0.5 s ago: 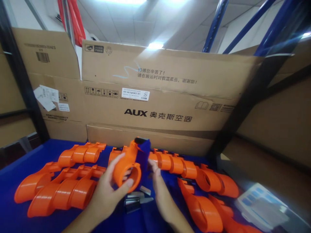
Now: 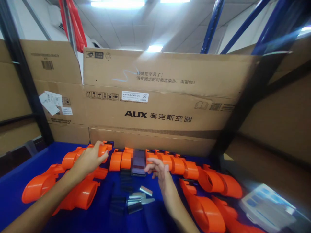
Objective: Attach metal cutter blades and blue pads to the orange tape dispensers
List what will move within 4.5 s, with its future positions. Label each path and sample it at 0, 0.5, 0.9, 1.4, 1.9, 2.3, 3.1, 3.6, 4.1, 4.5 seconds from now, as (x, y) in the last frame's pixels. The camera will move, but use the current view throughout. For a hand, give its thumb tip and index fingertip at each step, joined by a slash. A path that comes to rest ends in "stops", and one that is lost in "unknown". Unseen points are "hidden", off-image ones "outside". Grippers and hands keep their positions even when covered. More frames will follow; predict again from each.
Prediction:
orange tape dispenser: (126, 160) (126, 160) (126, 160) (129, 166) (128, 161) (138, 160) (141, 184) (125, 165) (128, 170) (128, 177)
metal cutter blade: (146, 191) (146, 191) (146, 191) (146, 191) (146, 191) (146, 191) (145, 190) (145, 189) (147, 178) (149, 167)
left hand: (107, 151)/(103, 144) (110, 151)/(108, 148) (122, 166)/(130, 151) (124, 172)/(136, 156) (123, 167)/(135, 151) (131, 171)/(144, 155) (145, 172)/(146, 162) (126, 158)/(126, 150) (127, 162)/(125, 151) (134, 165)/(137, 160)
right hand: (167, 164)/(148, 161) (168, 164)/(146, 169) (171, 164)/(148, 168) (172, 164)/(149, 170) (171, 164)/(149, 170) (159, 160)/(157, 155) (153, 161)/(149, 164) (146, 188)/(147, 189) (151, 184)/(149, 189) (152, 164)/(152, 171)

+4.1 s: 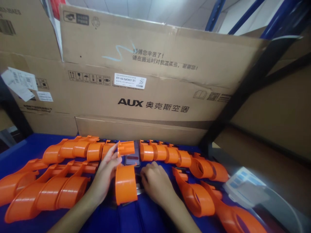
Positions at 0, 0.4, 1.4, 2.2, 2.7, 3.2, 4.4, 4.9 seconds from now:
orange tape dispenser: (126, 177) (125, 192) (125, 193) (119, 189) (113, 183) (106, 177) (131, 198) (126, 198)
metal cutter blade: (143, 170) (146, 159) (145, 154) (129, 150) (124, 145) (118, 140) (134, 156) (132, 156)
curved dark metal clip: hidden hidden hidden hidden hidden (135, 173) (137, 161) (132, 160)
left hand: (121, 155)/(118, 143) (129, 158)/(131, 152) (126, 156)/(130, 155) (122, 152)/(125, 154) unknown
right hand: (145, 174)/(143, 179) (148, 156)/(148, 163) (147, 157)/(143, 162) (142, 167)/(138, 151) (134, 178)/(123, 163) (137, 174)/(135, 174) (141, 166)/(137, 155) (158, 161)/(158, 165)

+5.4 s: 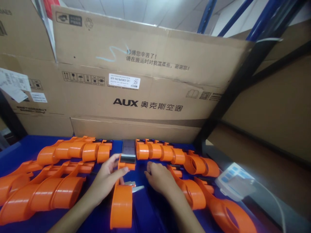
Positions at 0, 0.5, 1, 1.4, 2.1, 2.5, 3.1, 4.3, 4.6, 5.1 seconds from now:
orange tape dispenser: (122, 197) (122, 200) (122, 200) (122, 199) (120, 194) (120, 193) (119, 194) (121, 201) (120, 202) (117, 193)
small blue pad: hidden hidden hidden hidden (137, 157) (134, 159) (133, 164) (127, 167) (128, 165) (115, 155)
left hand: (129, 166)/(128, 157) (129, 171)/(128, 160) (129, 169)/(126, 159) (128, 168)/(125, 158) (127, 162)/(125, 157) (125, 160)/(123, 155) (126, 161)/(124, 153) (131, 168)/(132, 158) (132, 167)/(133, 158) (116, 151)/(126, 154)
right hand: (147, 172)/(148, 173) (145, 172)/(148, 168) (144, 173)/(145, 169) (141, 175)/(143, 167) (136, 159)/(134, 165) (135, 160)/(136, 160) (134, 166)/(135, 172) (133, 165)/(134, 161) (133, 162)/(136, 163) (148, 186)/(143, 181)

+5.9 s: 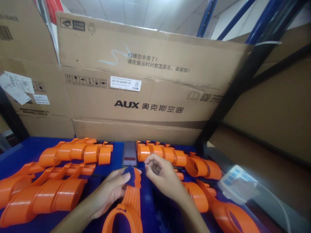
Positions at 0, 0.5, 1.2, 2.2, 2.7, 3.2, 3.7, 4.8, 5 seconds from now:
orange tape dispenser: (126, 210) (125, 201) (136, 180) (128, 165) (129, 162) (143, 161) (133, 156) (120, 149) (119, 148)
small blue pad: (130, 176) (122, 164) (121, 166) hidden hidden hidden hidden hidden hidden
blue plastic side plate: (148, 199) (142, 182) (143, 165) (134, 169) (133, 172) (151, 150) (146, 147) hidden hidden
left hand: (129, 172)/(137, 167) (123, 161)/(134, 158) (124, 164)/(121, 153) (122, 164)/(120, 148) (123, 163)/(117, 154) (136, 186)/(129, 154) (130, 170)/(128, 154) (125, 153)/(122, 144) (124, 153)/(123, 144)
right hand: (147, 165)/(145, 163) (140, 163)/(133, 156) (139, 165)/(138, 155) (132, 177)/(135, 155) (130, 179)/(132, 158) (158, 157)/(149, 145) (155, 151)/(145, 147) (166, 149)/(148, 156) (166, 150)/(147, 157)

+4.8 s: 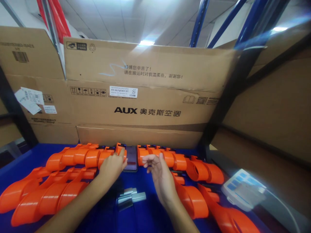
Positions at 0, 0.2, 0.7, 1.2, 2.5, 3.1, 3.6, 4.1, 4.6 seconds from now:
orange tape dispenser: (120, 153) (119, 153) (117, 153) (112, 148) stops
orange tape dispenser: (73, 194) (73, 194) (73, 194) (71, 193) (135, 194) (113, 182) (110, 187) (111, 188) (116, 190)
metal cutter blade: hidden hidden hidden hidden hidden hidden (135, 197) (136, 184) (139, 160)
left hand: (125, 157)/(123, 149) (124, 157)/(123, 148) (124, 158)/(124, 148) (66, 194)/(84, 168) (127, 220)/(143, 181) (117, 154)/(120, 148) (116, 156)/(119, 150) (118, 157)/(119, 152) (121, 160)/(121, 151)
right hand: (161, 152)/(145, 159) (161, 152)/(144, 160) (162, 151)/(146, 158) (161, 150)/(146, 158) (141, 158)/(138, 159) (142, 186)/(142, 186) (142, 197)/(141, 195) (141, 180)/(140, 186) (143, 159)/(143, 159)

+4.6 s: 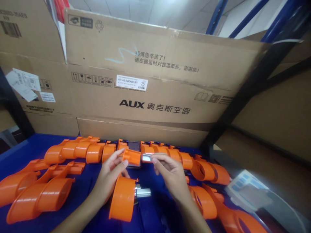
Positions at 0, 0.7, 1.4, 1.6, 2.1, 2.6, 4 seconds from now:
orange tape dispenser: (123, 191) (128, 193) (130, 195) (131, 196) (130, 191) (125, 182) (132, 198)
metal cutter blade: (147, 159) (150, 155) (146, 156) (146, 156) (140, 152) (129, 144) (136, 156)
left hand: (129, 158)/(126, 148) (131, 160)/(127, 150) (132, 162)/(129, 150) (133, 164)/(130, 150) (130, 160)/(125, 147) (125, 153)/(123, 143) (136, 167)/(133, 153)
right hand: (152, 159)/(151, 157) (154, 156)/(156, 153) (151, 158)/(152, 156) (151, 158)/(152, 156) (149, 162)/(145, 154) (142, 169)/(138, 168) (147, 165)/(144, 158)

